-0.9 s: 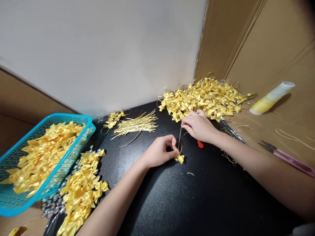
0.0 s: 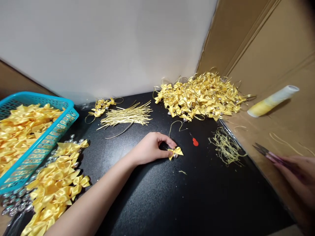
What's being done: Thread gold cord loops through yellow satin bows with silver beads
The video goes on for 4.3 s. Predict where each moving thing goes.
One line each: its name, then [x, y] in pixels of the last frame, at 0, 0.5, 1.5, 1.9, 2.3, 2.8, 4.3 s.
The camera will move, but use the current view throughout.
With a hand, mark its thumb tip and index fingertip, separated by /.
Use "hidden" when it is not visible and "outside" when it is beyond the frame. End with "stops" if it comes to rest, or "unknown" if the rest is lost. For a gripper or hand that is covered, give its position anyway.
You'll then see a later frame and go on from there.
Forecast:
pink thread snips: [238, 153] [222, 149] [194, 148] [194, 148] [194, 148] [193, 148] [197, 148]
left hand: [176, 154]/[177, 150] [176, 155]/[177, 148] [176, 155]/[177, 149] [176, 154]/[177, 148] [175, 154]/[178, 148] [174, 146]/[178, 148] [175, 145]/[174, 149]

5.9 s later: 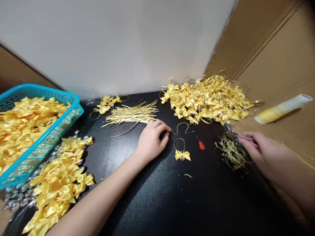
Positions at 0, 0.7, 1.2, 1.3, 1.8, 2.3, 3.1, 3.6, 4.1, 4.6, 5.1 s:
yellow satin bow with silver bead: [183, 156] [184, 157] [182, 145] [185, 146] [184, 144] [183, 147] [187, 147] [185, 151] [184, 151] [186, 157] [185, 155]
pink thread snips: [245, 138] [267, 155] stops
left hand: [168, 133]/[171, 133] [184, 153]/[175, 163] [184, 148]/[182, 159] [182, 153]/[176, 161] [184, 151]/[179, 161] [182, 154]/[179, 161] [185, 153]/[179, 164] [182, 155]/[178, 164] [183, 156]/[180, 164] [185, 159]/[178, 169] [185, 156]/[179, 165]
right hand: [241, 141]/[241, 139] [187, 147]/[194, 155] [191, 146]/[188, 150] [192, 148]/[189, 149] [192, 151]/[190, 153] [189, 151]/[184, 152] [194, 144]/[192, 150] [189, 149]/[188, 154] [187, 152]/[189, 157] [189, 153]/[193, 158] [186, 157]/[189, 159]

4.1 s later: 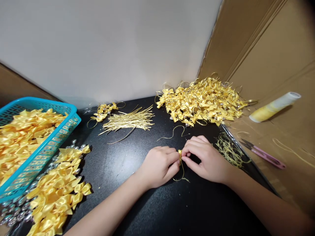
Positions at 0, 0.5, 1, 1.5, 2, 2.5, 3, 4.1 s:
left hand: [179, 160]/[177, 168] [181, 162]/[174, 173] [180, 160]/[176, 169] [183, 164]/[176, 171] [184, 162]/[176, 167] [183, 156]/[174, 168] [182, 156]/[175, 170] [176, 152]/[176, 168]
right hand: [183, 156]/[185, 160] [185, 156]/[189, 162] [182, 161]/[185, 162] [184, 156]/[188, 163] [186, 151]/[191, 160] [184, 153]/[187, 161] [184, 154]/[189, 163] [260, 156]/[262, 155]

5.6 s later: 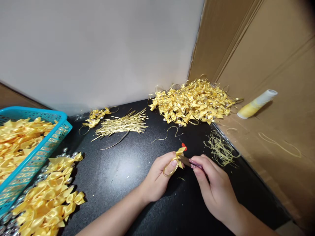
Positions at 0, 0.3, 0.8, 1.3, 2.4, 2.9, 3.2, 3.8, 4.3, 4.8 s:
yellow satin bow with silver bead: [180, 157] [180, 156] [177, 153] [177, 152] [177, 153] [176, 152] [176, 152] [177, 152] [176, 152] [179, 153]
pink thread snips: [196, 165] [196, 165] [201, 165] [193, 167] [191, 166] [190, 164] [190, 164] [189, 163] [190, 163] [223, 151]
left hand: [179, 160]/[184, 172] [179, 161]/[182, 172] [176, 155]/[176, 170] [173, 153]/[172, 170] [176, 152]/[179, 167] [175, 152]/[181, 164] [175, 153]/[181, 165] [175, 153]/[174, 169] [176, 153]/[176, 169] [177, 155]/[178, 169]
right hand: [196, 167]/[189, 164] [197, 167]/[190, 164] [201, 168]/[195, 161] [193, 168]/[191, 160] [193, 167]/[191, 159] [194, 164]/[190, 158] [194, 165]/[190, 159] [192, 164]/[189, 157] [191, 164]/[189, 162] [200, 151]/[217, 159]

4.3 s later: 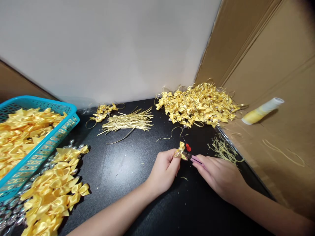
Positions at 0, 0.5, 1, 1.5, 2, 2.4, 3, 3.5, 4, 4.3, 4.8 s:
yellow satin bow with silver bead: [181, 151] [184, 153] [190, 160] [206, 137] [201, 85] hidden hidden hidden hidden hidden hidden
pink thread snips: [198, 161] [230, 151] [231, 159] [250, 138] [215, 69] [241, 73] [238, 66] [231, 109] [260, 155] [261, 154] [265, 159]
thin gold cord: [173, 130] [173, 130] [173, 130] [173, 130] [173, 130] [173, 130] [173, 130] [173, 130] [173, 130] [173, 130] [158, 140]
left hand: [181, 152]/[181, 168] [183, 154]/[182, 168] [189, 164]/[189, 170] [188, 168]/[190, 171] [175, 165]/[180, 169] [175, 164]/[178, 169] [173, 161]/[175, 166] [169, 156]/[170, 160] [156, 145]/[158, 148] [153, 145]/[152, 142] [150, 143]/[150, 140]
right hand: [196, 164]/[194, 162] [206, 152]/[222, 161] [204, 151]/[222, 164] [215, 136]/[232, 146] [199, 85]/[208, 80] [236, 85]/[235, 82] [229, 76]/[232, 76] [217, 111]/[228, 120] [257, 157]/[256, 155] [257, 150]/[251, 148] [158, 143]/[159, 140]

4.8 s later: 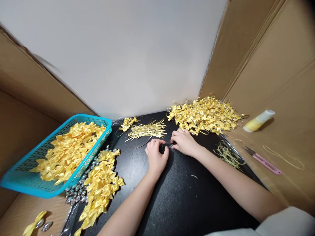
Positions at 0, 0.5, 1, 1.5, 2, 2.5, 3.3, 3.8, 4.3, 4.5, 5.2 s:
left hand: [165, 147]/[166, 144] [172, 146]/[171, 138] [169, 144]/[173, 150] [164, 140]/[167, 147] [169, 143]/[172, 143] [169, 144]/[172, 148] [166, 149]/[168, 155] [166, 149]/[166, 157] [166, 150]/[162, 156] [166, 150]/[162, 155] [164, 146]/[161, 153]
right hand: [172, 147]/[172, 145] [168, 140]/[172, 144] [167, 138]/[167, 138] [169, 141]/[171, 143] [169, 142]/[172, 145] [171, 144]/[169, 141] [169, 145]/[172, 147] [168, 145]/[171, 147] [166, 144]/[169, 148] [166, 144]/[168, 147] [166, 145]/[169, 145]

